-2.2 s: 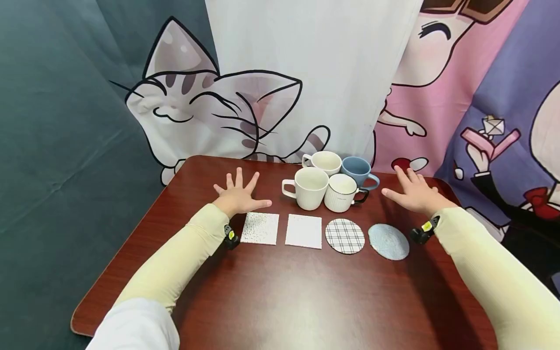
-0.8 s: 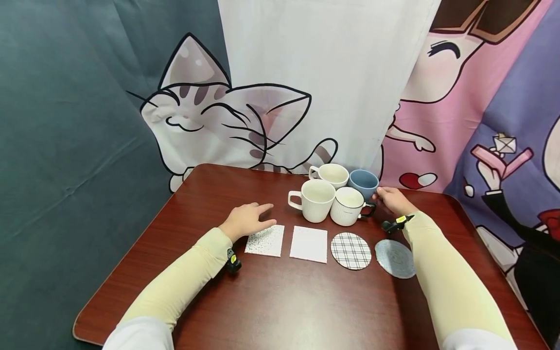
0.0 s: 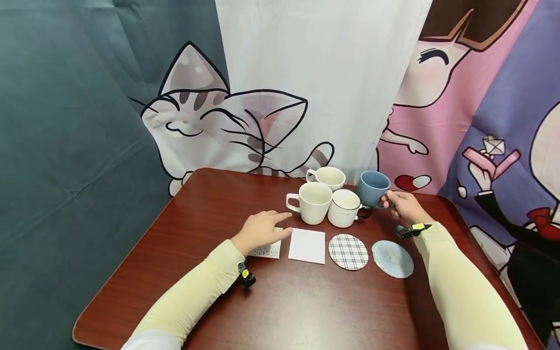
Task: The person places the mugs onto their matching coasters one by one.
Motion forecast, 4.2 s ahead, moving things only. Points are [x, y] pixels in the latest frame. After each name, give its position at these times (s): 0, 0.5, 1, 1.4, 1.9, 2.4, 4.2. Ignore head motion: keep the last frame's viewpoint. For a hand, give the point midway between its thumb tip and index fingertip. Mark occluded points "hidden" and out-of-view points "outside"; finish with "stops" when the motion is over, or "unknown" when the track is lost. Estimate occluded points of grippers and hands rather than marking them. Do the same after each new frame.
blue mug: [374, 189] [392, 193] [397, 201] [401, 209] [404, 217] [403, 230] [403, 242]
left hand: [292, 223] [329, 243] [363, 256] [375, 266] stops
right hand: [385, 198] [405, 203] [412, 214] [417, 222] [421, 232] [422, 246] [410, 232]

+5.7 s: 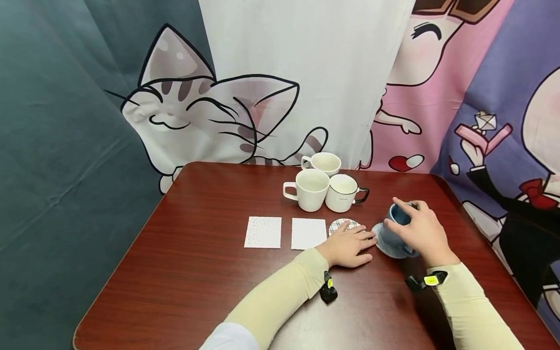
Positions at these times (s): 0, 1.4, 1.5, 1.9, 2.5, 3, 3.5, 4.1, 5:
left hand: [377, 250] [375, 249] [375, 249] [371, 248] [338, 243] [334, 245] unknown
right hand: [390, 209] [390, 209] [390, 209] [389, 204] [388, 197] [377, 192] [358, 179] [340, 184] [340, 185]

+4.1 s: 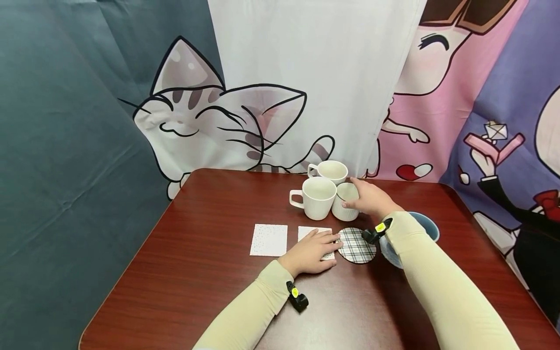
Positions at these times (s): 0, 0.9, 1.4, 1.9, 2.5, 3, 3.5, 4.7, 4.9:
right hand: [347, 191] [347, 192] [347, 195] [347, 197] [347, 195] [359, 192] [357, 211] [352, 213] [352, 212]

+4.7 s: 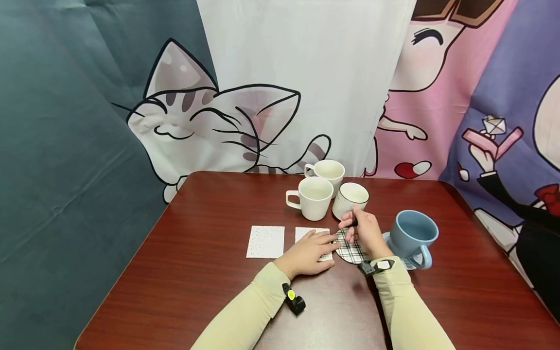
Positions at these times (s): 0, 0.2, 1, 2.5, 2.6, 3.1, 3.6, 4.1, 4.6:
white mug with black rim and handle: [351, 202] [353, 201] [359, 213] [359, 234] stops
right hand: [349, 213] [349, 212] [355, 230] [361, 256] stops

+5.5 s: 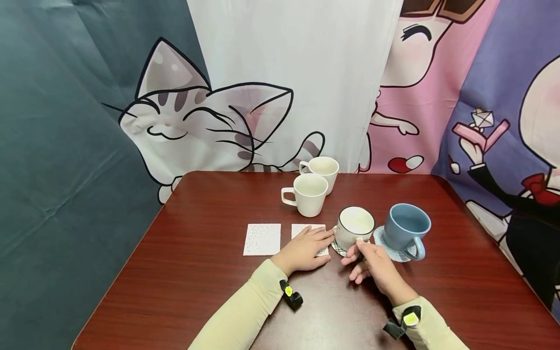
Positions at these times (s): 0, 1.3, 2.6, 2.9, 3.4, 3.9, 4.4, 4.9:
large white mug with squared handle: [310, 194] [310, 194] [310, 197] [309, 196] [306, 196] [304, 196] [295, 189] [298, 191]
left hand: [334, 248] [289, 196] [294, 199] [294, 202] [296, 204] [293, 203] [282, 198] [280, 201]
right hand: [353, 250] [351, 206] [324, 221] [324, 222] [323, 222] [320, 225] [316, 242] [321, 261]

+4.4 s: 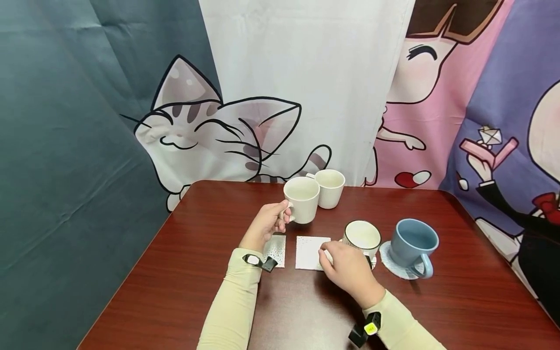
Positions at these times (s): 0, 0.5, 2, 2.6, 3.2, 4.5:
large white mug with squared handle: [301, 199] [303, 201] [315, 232] stops
left hand: [288, 208] [286, 211] [293, 238] [294, 242] [293, 242] [291, 232]
right hand: [321, 253] [325, 273] stops

